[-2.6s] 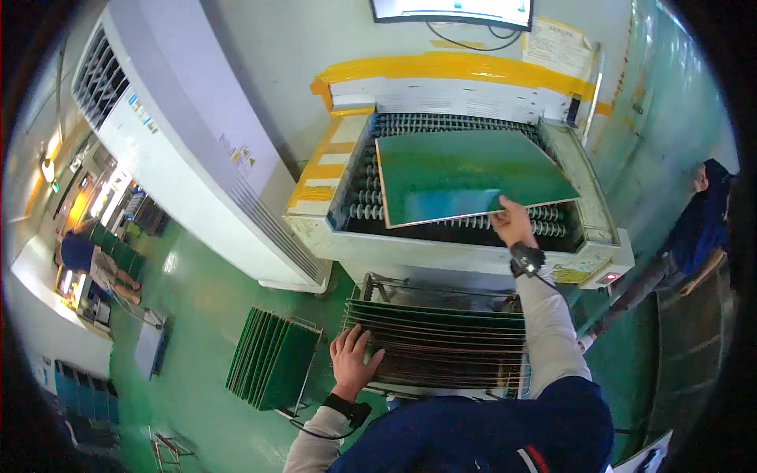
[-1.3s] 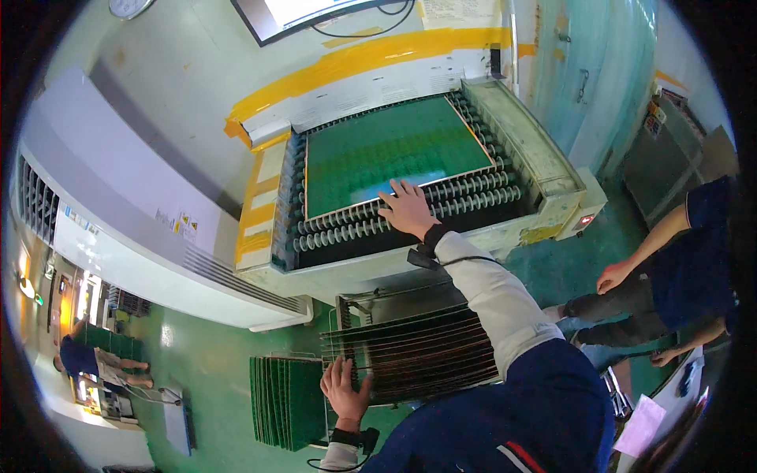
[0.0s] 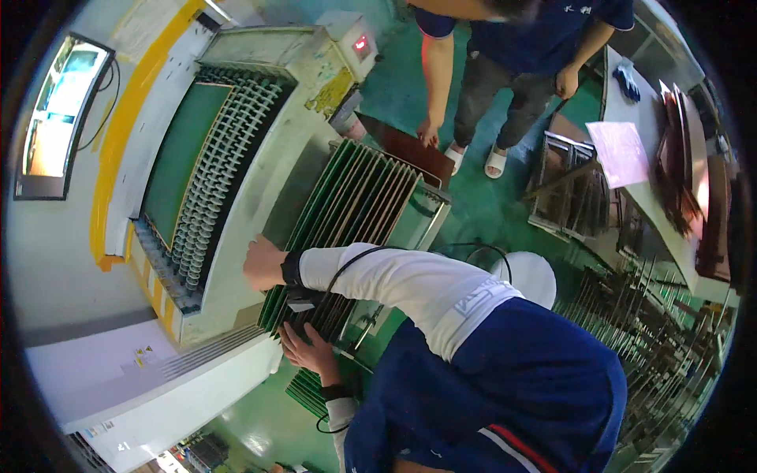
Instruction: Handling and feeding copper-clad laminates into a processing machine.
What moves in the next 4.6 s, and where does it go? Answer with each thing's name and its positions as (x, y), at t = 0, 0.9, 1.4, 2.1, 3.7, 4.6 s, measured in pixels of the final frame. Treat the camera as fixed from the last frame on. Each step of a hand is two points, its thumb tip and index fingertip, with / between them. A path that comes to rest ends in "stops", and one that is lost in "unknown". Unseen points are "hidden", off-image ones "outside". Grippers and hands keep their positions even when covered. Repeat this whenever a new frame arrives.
right hand: (263, 282)/(263, 273) (282, 268)/(285, 249) (294, 290)/(283, 259) (310, 291)/(292, 266) (309, 266)/(291, 249) (313, 262)/(295, 245)

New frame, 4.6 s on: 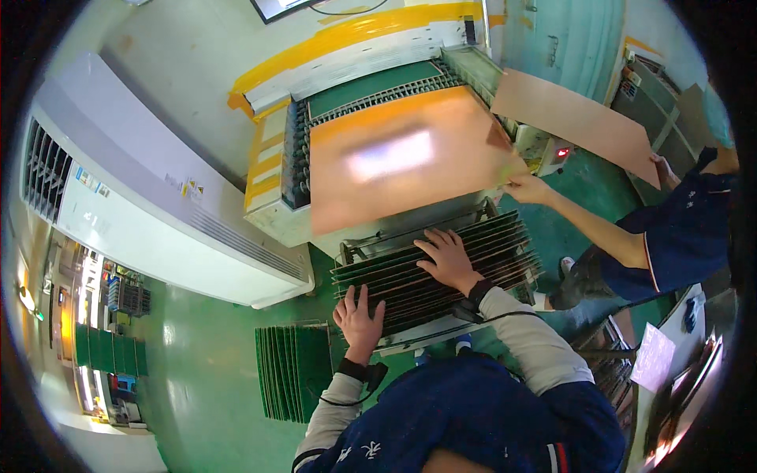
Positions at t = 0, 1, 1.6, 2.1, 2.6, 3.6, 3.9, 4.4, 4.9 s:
copper-clad laminate sheet: (408, 156) (408, 156) (408, 156) (377, 126) (381, 124) (384, 101) stops
right hand: (420, 263)/(417, 241) (419, 263)/(417, 240) (400, 196)/(401, 197) (398, 171)/(395, 183) (359, 196)/(359, 171) (387, 218)/(387, 194) (428, 236)/(432, 213) (444, 249)/(448, 234) (448, 249)/(454, 239)

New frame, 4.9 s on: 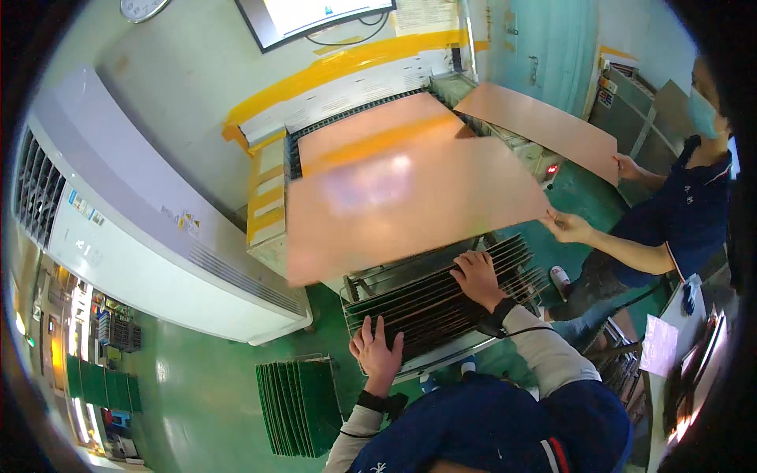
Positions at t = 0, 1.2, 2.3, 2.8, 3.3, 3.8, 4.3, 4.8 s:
left hand: (400, 336)/(380, 319) (406, 337)/(389, 320) (399, 333)/(382, 317) (394, 333)/(377, 317) (393, 330)/(376, 313) (425, 289)/(407, 268) (419, 287)/(401, 265) (411, 292)/(395, 274)
right hand: (454, 272)/(458, 262) (456, 271)/(460, 257) (450, 268)/(455, 255) (447, 268)/(449, 249) (454, 274)/(455, 253) (491, 257)/(494, 240) (529, 301)/(527, 304) (521, 313)/(518, 322)

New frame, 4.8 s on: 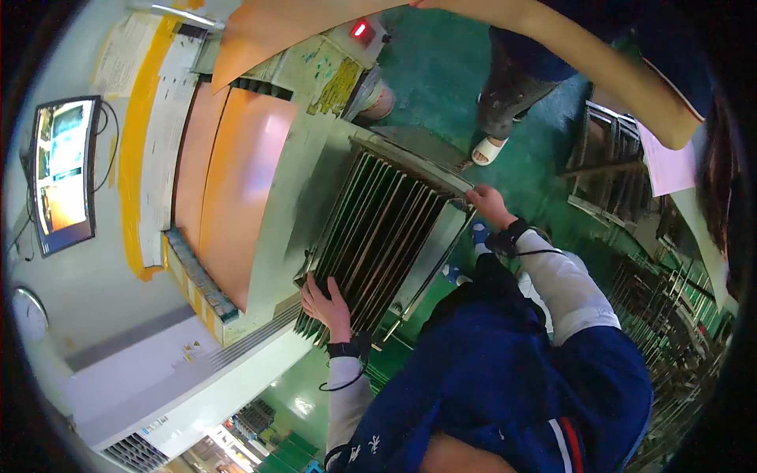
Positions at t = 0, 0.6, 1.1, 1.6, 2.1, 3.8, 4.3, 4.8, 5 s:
left hand: (331, 279)/(308, 274) (324, 280)/(303, 273) (321, 280)/(301, 273) (315, 282)/(298, 274) (319, 283)/(301, 276) (329, 276)/(308, 273) (330, 273)/(308, 270) stops

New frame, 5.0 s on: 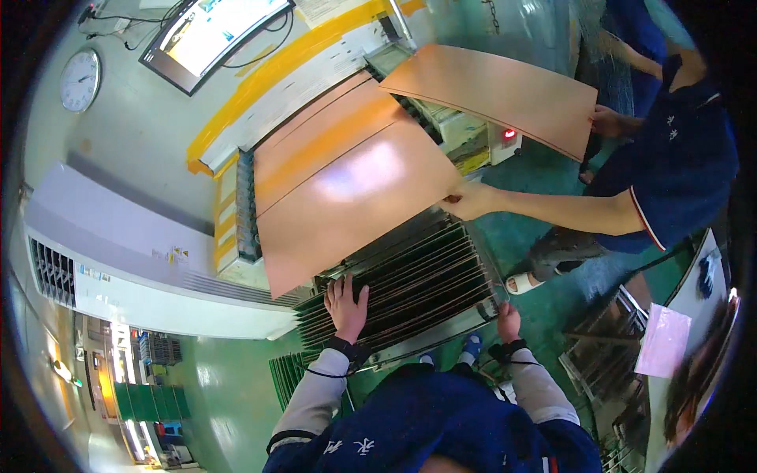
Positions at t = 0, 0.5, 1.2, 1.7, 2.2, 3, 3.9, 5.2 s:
left hand: (366, 287)/(348, 272) (369, 289)/(350, 274) (328, 259)/(339, 261) (345, 269)/(348, 271) (346, 270)/(348, 270) (361, 277)/(354, 274) stops
right hand: (506, 300)/(501, 307) (507, 298)/(503, 306) (515, 293)/(510, 303) (518, 291)/(516, 305) (517, 291)/(515, 301) (516, 293)/(511, 303) (517, 294)/(513, 303) (504, 293)/(515, 284)

